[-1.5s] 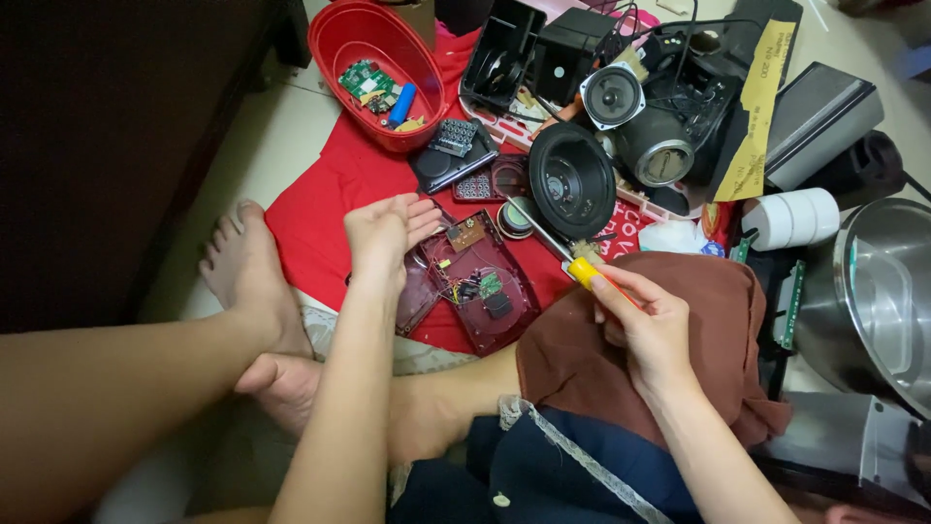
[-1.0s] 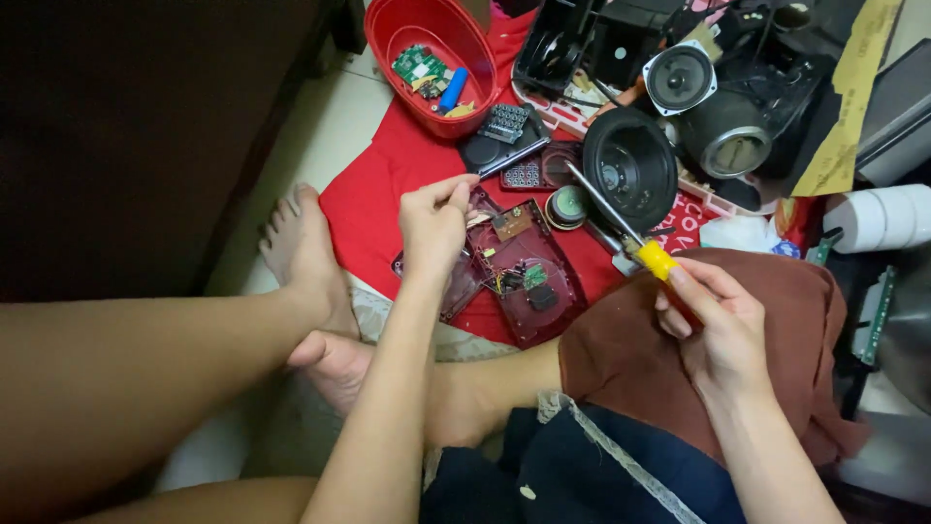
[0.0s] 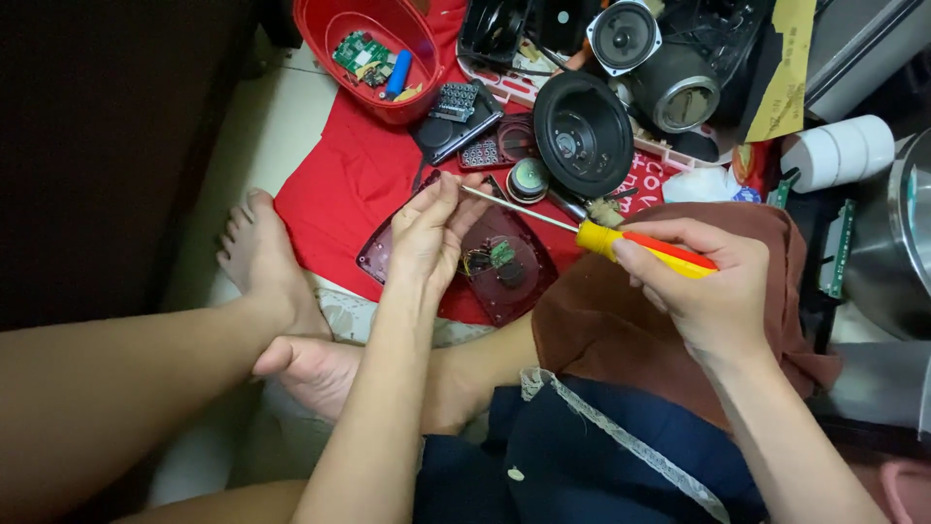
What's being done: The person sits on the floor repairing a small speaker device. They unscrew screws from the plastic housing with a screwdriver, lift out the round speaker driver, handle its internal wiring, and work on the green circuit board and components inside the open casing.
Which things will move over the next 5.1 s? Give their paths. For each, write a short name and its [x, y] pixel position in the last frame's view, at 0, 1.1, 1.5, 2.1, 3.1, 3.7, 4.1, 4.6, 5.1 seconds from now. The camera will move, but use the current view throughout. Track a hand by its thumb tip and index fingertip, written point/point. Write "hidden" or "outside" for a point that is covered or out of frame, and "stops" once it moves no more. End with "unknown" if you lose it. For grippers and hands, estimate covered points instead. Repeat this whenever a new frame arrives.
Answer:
yellow and red screwdriver: [596, 237] [612, 218] [613, 207] [634, 207] [585, 213] [581, 213] [548, 202] [550, 177] [553, 172]
left hand: [444, 182]/[459, 179] [465, 182]/[480, 191] [471, 180]/[480, 192] [432, 181]/[435, 197] [483, 232]/[465, 210] [483, 234]/[465, 212] [487, 233]/[469, 212] [497, 231]/[473, 211] [495, 233]/[467, 222]
right hand: [623, 254]/[624, 233] [644, 235]/[657, 211] [664, 199]/[659, 190] [684, 195]/[680, 185] [602, 198]/[620, 192] [596, 198]/[618, 194] [551, 208]/[561, 188] [569, 190]/[570, 165] [570, 189]/[567, 155]

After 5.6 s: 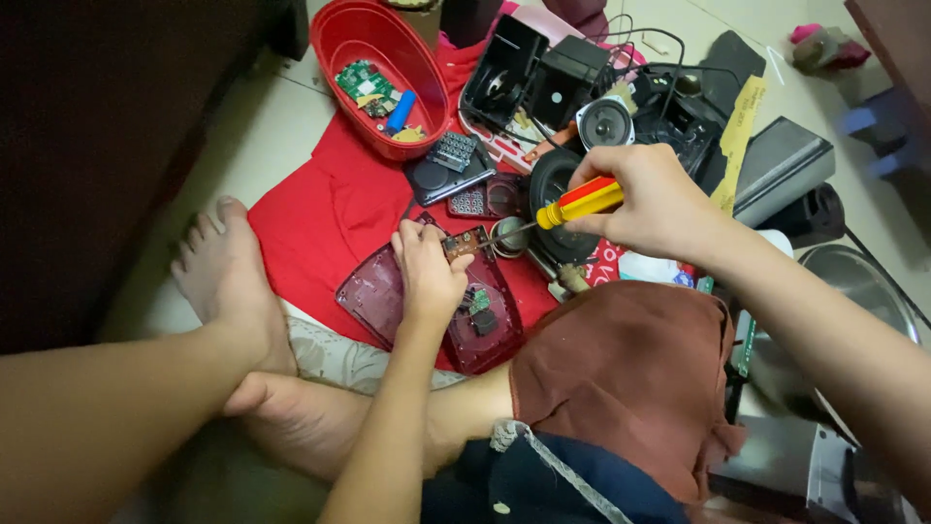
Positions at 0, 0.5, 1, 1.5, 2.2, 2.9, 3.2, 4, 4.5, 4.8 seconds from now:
yellow and red screwdriver: [553, 215] [549, 225] [554, 220] [563, 223] [558, 219] [556, 217] [557, 222] [548, 226] [545, 232] [533, 253]
right hand: [573, 229]/[579, 194] [561, 212]/[600, 231] [570, 202]/[601, 208] [592, 235]/[606, 190] [591, 222]/[595, 179] [599, 227]/[596, 190] [588, 228]/[601, 188] [570, 225]/[584, 200] [559, 225]/[583, 229] [556, 278]/[554, 254]

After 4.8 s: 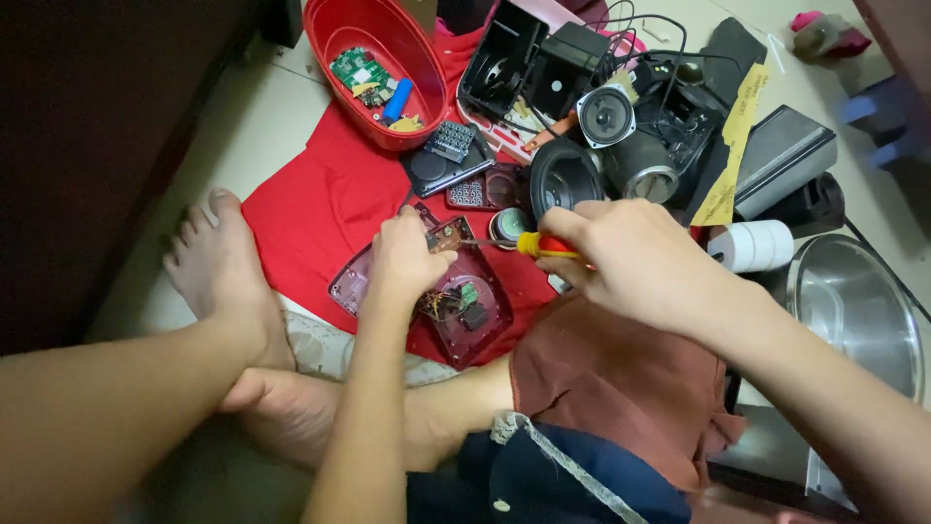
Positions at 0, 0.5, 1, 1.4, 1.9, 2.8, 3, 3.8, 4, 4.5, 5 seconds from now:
yellow and red screwdriver: [532, 245] [539, 246] [544, 235] [553, 248] [556, 248] [554, 253] [557, 255] [557, 251] [555, 261] [563, 266] [541, 305]
maroon casing half with brown circuit board: [464, 294] [466, 296] [467, 293] [466, 294] [468, 292] [467, 290] [462, 294] [463, 291] [464, 289] [459, 284] [449, 276]
maroon casing half with battery recess: [378, 275] [377, 277] [377, 277] [377, 277] [377, 277] [377, 277] [377, 277] [377, 277] [377, 277] [377, 277] [400, 281]
left hand: [453, 260]/[421, 236] [458, 258]/[438, 240] [453, 255]/[439, 242] [456, 256]/[441, 248] [464, 256]/[445, 237] [458, 255]/[440, 235] [457, 258]/[436, 241] [456, 256]/[436, 237] [455, 254]/[438, 238] [454, 247]/[435, 226] [431, 265]/[408, 227]
right hand: [555, 270]/[553, 246] [565, 271]/[553, 246] [546, 239]/[562, 234] [571, 264]/[572, 244] [583, 275]/[573, 241] [581, 270]/[566, 243] [576, 271]/[573, 254] [569, 259]/[571, 257] [566, 265]/[567, 269] [579, 273]/[582, 276] [541, 320]/[552, 308]

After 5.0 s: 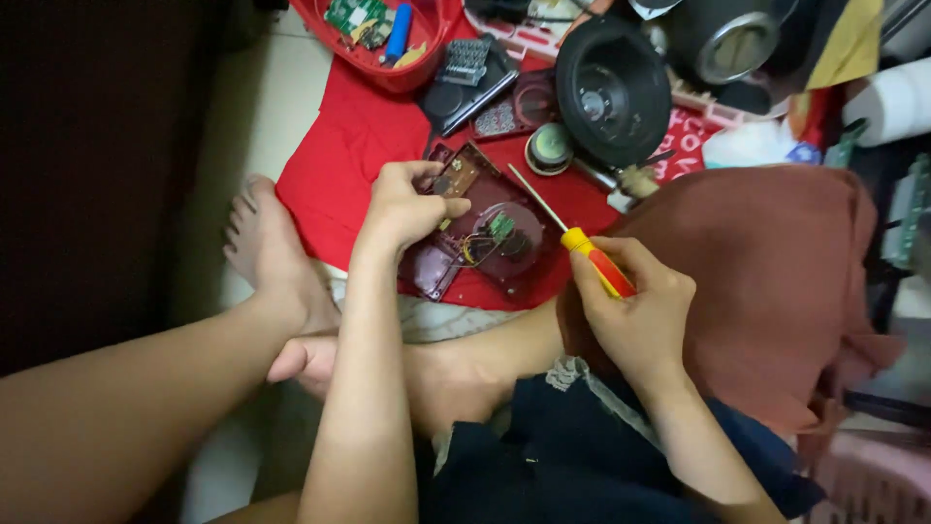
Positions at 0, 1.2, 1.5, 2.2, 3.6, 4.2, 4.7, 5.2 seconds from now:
yellow and red screwdriver: [576, 240] [572, 240] [571, 240] [578, 241] [590, 233] [579, 236] [549, 202] [578, 219]
maroon casing half with brown circuit board: [492, 218] [497, 232] [502, 235] [504, 239] [497, 237] [494, 229] [482, 238] [478, 240]
maroon casing half with battery recess: [428, 233] [421, 236] [417, 231] [422, 231] [430, 232] [428, 238] [413, 241] [409, 238]
left hand: [466, 210]/[442, 173] [470, 193]/[452, 186] [475, 193]/[457, 196] [481, 191]/[461, 197] [398, 208]/[415, 227] [421, 199]/[429, 216] [418, 175]/[429, 185] [430, 176]/[436, 192]
right hand: [578, 258]/[590, 243] [577, 258]/[589, 243] [574, 258]/[586, 243] [577, 258]/[589, 248] [595, 253]/[610, 241] [587, 256]/[602, 242] [560, 227]/[560, 200] [475, 257]/[467, 226]

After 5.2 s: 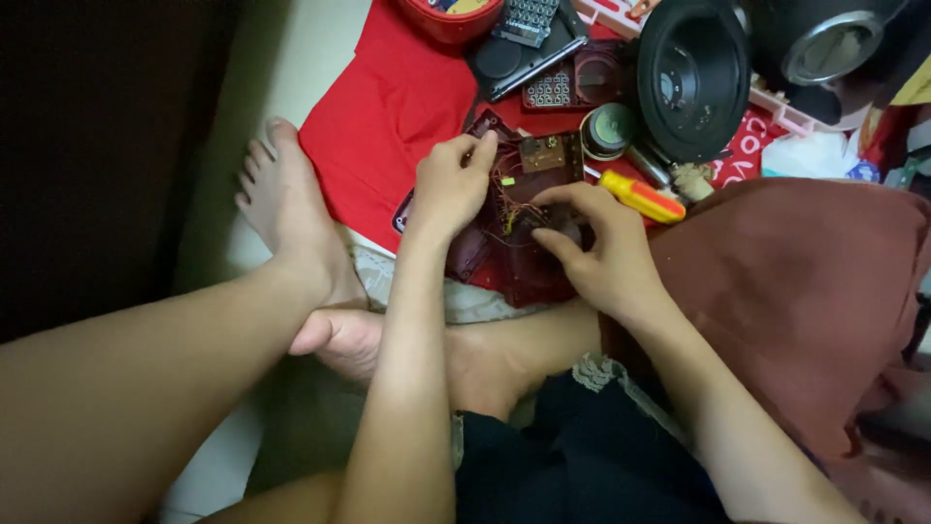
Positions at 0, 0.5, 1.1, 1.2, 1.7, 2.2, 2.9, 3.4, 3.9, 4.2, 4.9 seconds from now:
maroon casing half with brown circuit board: [535, 215] [544, 211] [555, 211] [555, 208] [558, 211] [552, 209] [550, 210] [554, 204] stops
small black wired component: hidden hidden hidden hidden hidden hidden [560, 193] [553, 197] [538, 192] [536, 189] [538, 183]
left hand: [491, 138]/[492, 154] [497, 141]/[501, 180] [488, 142]/[491, 184] [487, 141]/[492, 185] [495, 151]/[493, 188] [487, 150]/[494, 186] [489, 148]/[493, 182] [494, 149]/[493, 180] [494, 154]/[492, 179] [496, 159]/[494, 180] [491, 169]/[494, 179]
right hand: [537, 237]/[534, 202] [566, 219]/[558, 181] [584, 203]/[576, 225] [575, 204]/[568, 240] [590, 212]/[596, 202] [556, 224]/[557, 196] [570, 201]/[568, 172] [539, 208]/[561, 177] [532, 207]/[558, 174] [532, 207]/[561, 170] [547, 198]/[560, 170]

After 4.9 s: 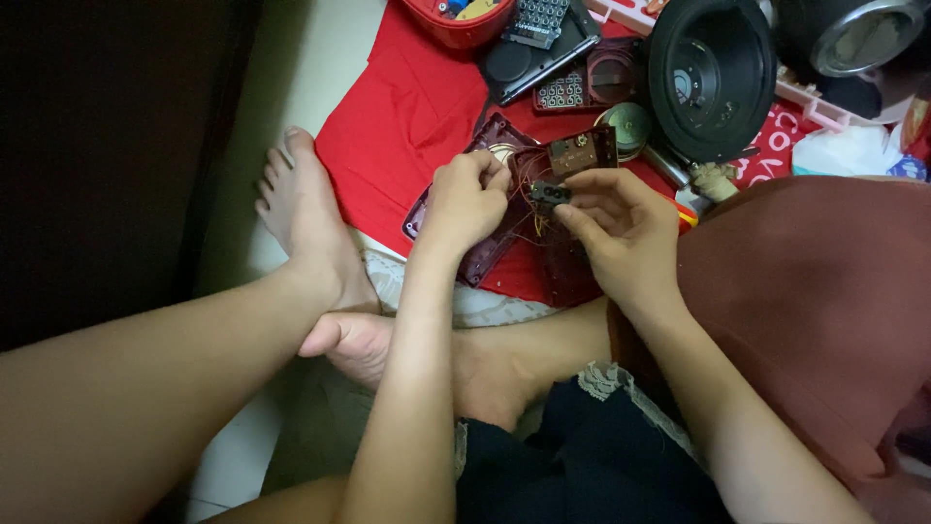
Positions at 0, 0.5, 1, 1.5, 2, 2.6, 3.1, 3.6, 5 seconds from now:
maroon casing half with brown circuit board: [569, 213] [567, 207] [565, 212] [538, 226] [533, 236] [543, 246] [546, 240] [549, 242] [548, 251]
maroon casing half with battery recess: [473, 204] [471, 203] [468, 208] [436, 234] stops
small black wired component: [548, 194] [564, 183] [550, 182] [523, 183] [526, 173] [536, 194] [561, 210] [529, 225] [529, 242]
left hand: [502, 178]/[505, 188] [498, 181]/[506, 189] [493, 168]/[497, 176] [523, 140]/[523, 121] [506, 143]/[525, 135] [529, 151]/[522, 154] [520, 148]/[515, 148] [524, 147]/[516, 147] [518, 163]/[517, 160]
right hand: [558, 208]/[571, 180] [583, 192]/[593, 165] [569, 188]/[578, 161] [542, 185]/[538, 163] [544, 165]/[556, 135] [558, 194]/[593, 176] [581, 207]/[602, 196] [528, 213]/[537, 216] [550, 217]/[550, 221]

